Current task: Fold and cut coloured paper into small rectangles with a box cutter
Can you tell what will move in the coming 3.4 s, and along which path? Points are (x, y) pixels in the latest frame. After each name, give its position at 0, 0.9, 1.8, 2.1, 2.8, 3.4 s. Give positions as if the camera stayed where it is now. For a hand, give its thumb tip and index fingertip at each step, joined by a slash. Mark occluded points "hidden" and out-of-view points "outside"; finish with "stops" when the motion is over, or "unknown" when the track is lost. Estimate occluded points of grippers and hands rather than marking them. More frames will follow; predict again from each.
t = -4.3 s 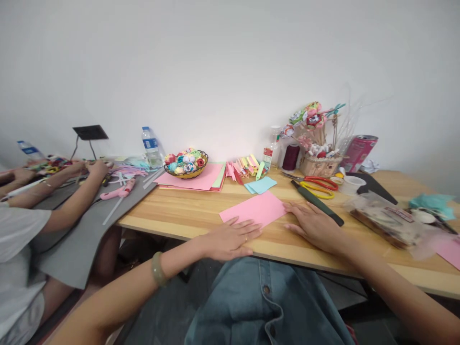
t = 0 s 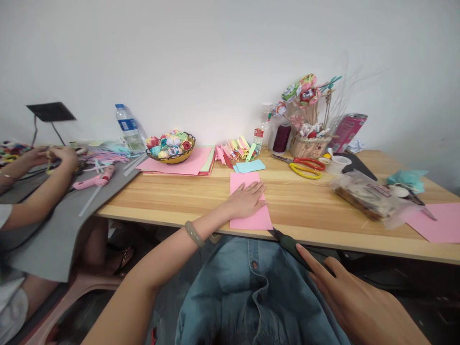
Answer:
dark green box cutter: (293, 249) (288, 235) (279, 213) (274, 203) (267, 184) (300, 172)
left hand: (267, 201)/(267, 187) (267, 200)/(267, 187) (261, 195)/(259, 184) (261, 196)/(256, 182) (261, 196)/(256, 182) (266, 203)/(273, 196)
right hand: (325, 276)/(301, 245) (305, 254)/(291, 229) (291, 228)/(282, 209) (285, 216)/(279, 200) (271, 198)/(274, 188) (285, 195)/(276, 182)

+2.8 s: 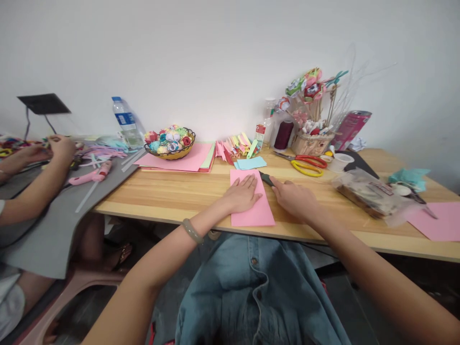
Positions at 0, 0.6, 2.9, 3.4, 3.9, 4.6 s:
dark green box cutter: (269, 181) (304, 172) stops
pink paper sheet: (252, 198) (253, 200) (259, 199) (259, 199) (259, 199) (249, 182)
left hand: (262, 194)/(257, 179) (267, 201)/(275, 193) unknown
right hand: (272, 195)/(275, 185) (287, 192)/(277, 180) unknown

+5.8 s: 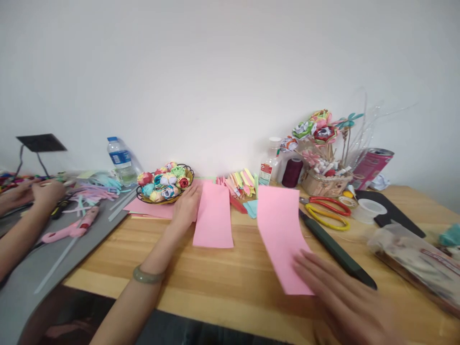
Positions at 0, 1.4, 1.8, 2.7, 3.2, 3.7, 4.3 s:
pink paper sheet: hidden (273, 271) (274, 273) (265, 229) (264, 232) stops
left hand: (197, 194)/(207, 188) (257, 301)/(247, 303) (250, 276)/(243, 283) (248, 209)/(243, 212) (246, 210)/(241, 210) stops

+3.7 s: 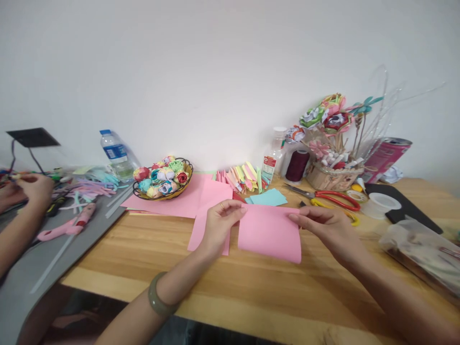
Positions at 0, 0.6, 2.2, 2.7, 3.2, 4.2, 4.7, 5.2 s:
pink paper sheet: (270, 232) (270, 232) (267, 235) (266, 235) (267, 234) (264, 235) stops
left hand: (248, 209)/(243, 208) (249, 210)/(243, 207) (247, 250)/(254, 256) (250, 252)/(254, 256) (251, 252)/(255, 256) (260, 243)/(264, 247) (255, 239)/(257, 225) (258, 242)/(260, 221)
right hand: (288, 214)/(289, 222) (288, 215)/(286, 220) (296, 257)/(287, 253) (302, 262)/(283, 257) (301, 263)/(284, 255) (272, 236)/(255, 222) (274, 238)/(255, 222) (271, 243)/(267, 221)

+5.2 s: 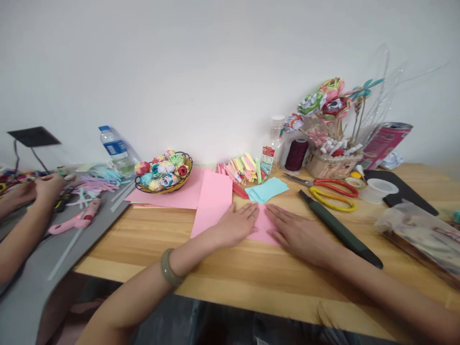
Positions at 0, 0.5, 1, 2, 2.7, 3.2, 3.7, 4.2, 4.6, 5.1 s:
dark green box cutter: (339, 229) (339, 229) (339, 229) (319, 212) (316, 270) (312, 274) (308, 277) (305, 279) (309, 280) (308, 270)
pink paper sheet: (262, 224) (260, 231) (260, 238) (261, 240) (260, 231) stops
left hand: (258, 229)/(260, 210) (245, 233)/(256, 212) (263, 244)/(268, 237) (266, 250)/(278, 241) (275, 238)/(276, 216) (274, 235)/(276, 216) unknown
right hand: (270, 230)/(266, 209) (290, 240)/(288, 220) (284, 261)/(270, 250) (315, 230)/(313, 213) (352, 299)/(327, 265) unknown

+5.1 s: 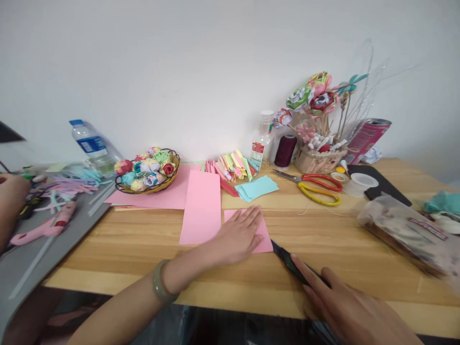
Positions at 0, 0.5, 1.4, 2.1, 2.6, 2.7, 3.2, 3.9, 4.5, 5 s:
dark green box cutter: (296, 266) (280, 230) (296, 193) (309, 204) (320, 213) stops
pink paper sheet: (248, 231) (248, 232) (250, 231) (270, 178) (277, 199) (279, 205) (266, 245) (263, 231) stops
small pink paper rectangle: hidden hidden hidden (254, 230) (250, 210) (212, 195) (204, 195) stops
left hand: (264, 236)/(263, 213) (265, 237)/(260, 211) (252, 218)/(257, 209) (247, 217)/(243, 202) (233, 215)/(233, 205) (211, 202)/(208, 187) (262, 282)/(262, 254) (242, 231)/(247, 225) stops
right hand: (322, 288)/(293, 253) (298, 244)/(279, 223) (293, 205)/(288, 194) (280, 183)/(280, 189) unknown

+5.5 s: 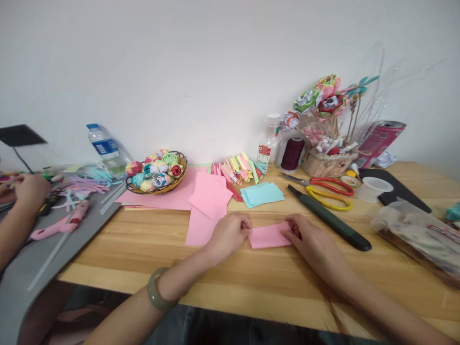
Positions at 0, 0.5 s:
left hand: (246, 230)/(251, 233) (253, 233)/(265, 232)

